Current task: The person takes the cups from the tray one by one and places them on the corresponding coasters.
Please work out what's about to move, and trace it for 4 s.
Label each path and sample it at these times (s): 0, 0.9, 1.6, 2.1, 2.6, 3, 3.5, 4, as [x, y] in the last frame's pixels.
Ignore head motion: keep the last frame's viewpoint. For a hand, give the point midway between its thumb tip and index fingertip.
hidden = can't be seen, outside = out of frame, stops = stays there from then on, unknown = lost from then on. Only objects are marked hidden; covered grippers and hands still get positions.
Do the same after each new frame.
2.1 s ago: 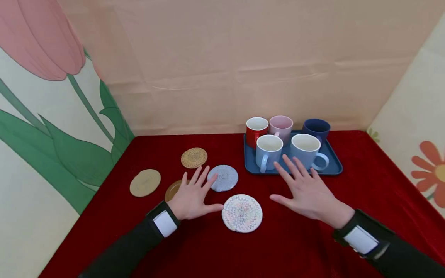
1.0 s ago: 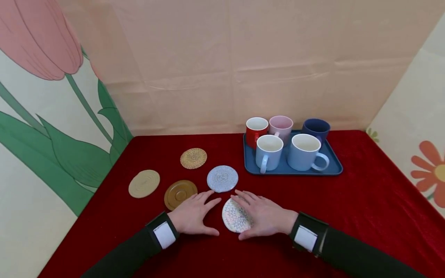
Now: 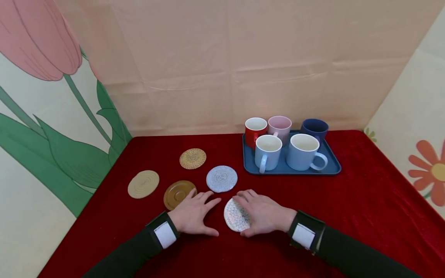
white multicolored woven coaster: [243, 213] [262, 205] [289, 198] [309, 196] [326, 194] [337, 194] [343, 194] [344, 194]
right hand: [247, 215] [266, 207] [292, 200] [312, 198] [329, 196] [340, 195] [346, 193] [346, 192]

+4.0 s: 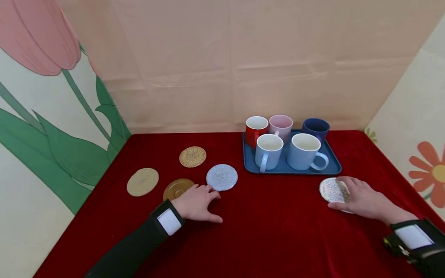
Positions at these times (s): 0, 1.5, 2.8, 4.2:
light blue woven coaster: [222, 178] [223, 178] [246, 193] [257, 194]
left hand: [232, 209] [238, 178] [261, 194] [239, 193]
right hand: [346, 192] [333, 188] [333, 187] [271, 196]

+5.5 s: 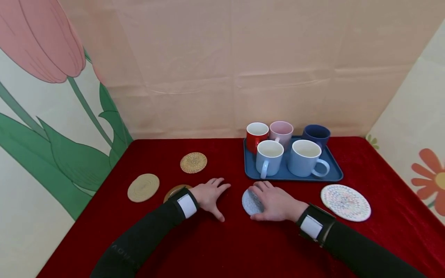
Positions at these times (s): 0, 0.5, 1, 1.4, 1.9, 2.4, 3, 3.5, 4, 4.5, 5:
light blue woven coaster: [260, 202] [269, 202] [282, 202] [285, 201] [289, 199] [290, 199] stops
right hand: [260, 203] [269, 203] [280, 203] unknown

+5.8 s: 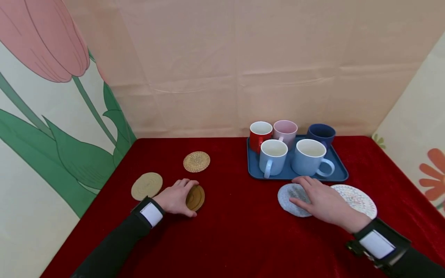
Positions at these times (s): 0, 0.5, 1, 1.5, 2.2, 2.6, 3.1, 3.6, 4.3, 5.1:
brown wooden coaster: [188, 198] [202, 197] [217, 197] [230, 197] [241, 199] [245, 199] [248, 199] stops
left hand: [209, 198] [222, 197] [237, 198] [251, 198] [261, 200] [265, 200] [269, 200] [270, 200] [245, 180] [214, 159]

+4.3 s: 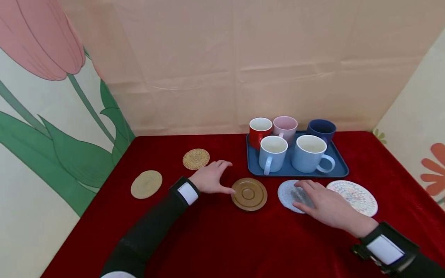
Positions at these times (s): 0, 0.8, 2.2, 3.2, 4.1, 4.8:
woven rattan coaster: [196, 159] [196, 159] [197, 165] [206, 183] [208, 191] [208, 195]
left hand: [245, 178] [214, 157] [214, 165] [223, 184] [225, 193] [225, 197]

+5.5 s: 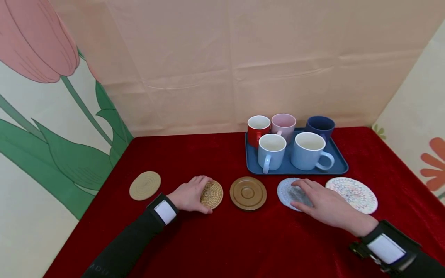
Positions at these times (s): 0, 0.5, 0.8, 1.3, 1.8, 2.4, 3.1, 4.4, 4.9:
plain beige coaster: [145, 185] [145, 185] [145, 185] [145, 185] [145, 185] [149, 186] [158, 189] [167, 194] [167, 195]
left hand: [224, 196] [206, 182] [174, 176] [161, 181] [164, 181] [169, 182] [177, 186] [186, 192] [186, 193]
right hand: [302, 197] [297, 197] [292, 198] [294, 198] [295, 199] [285, 203] [231, 234] unknown

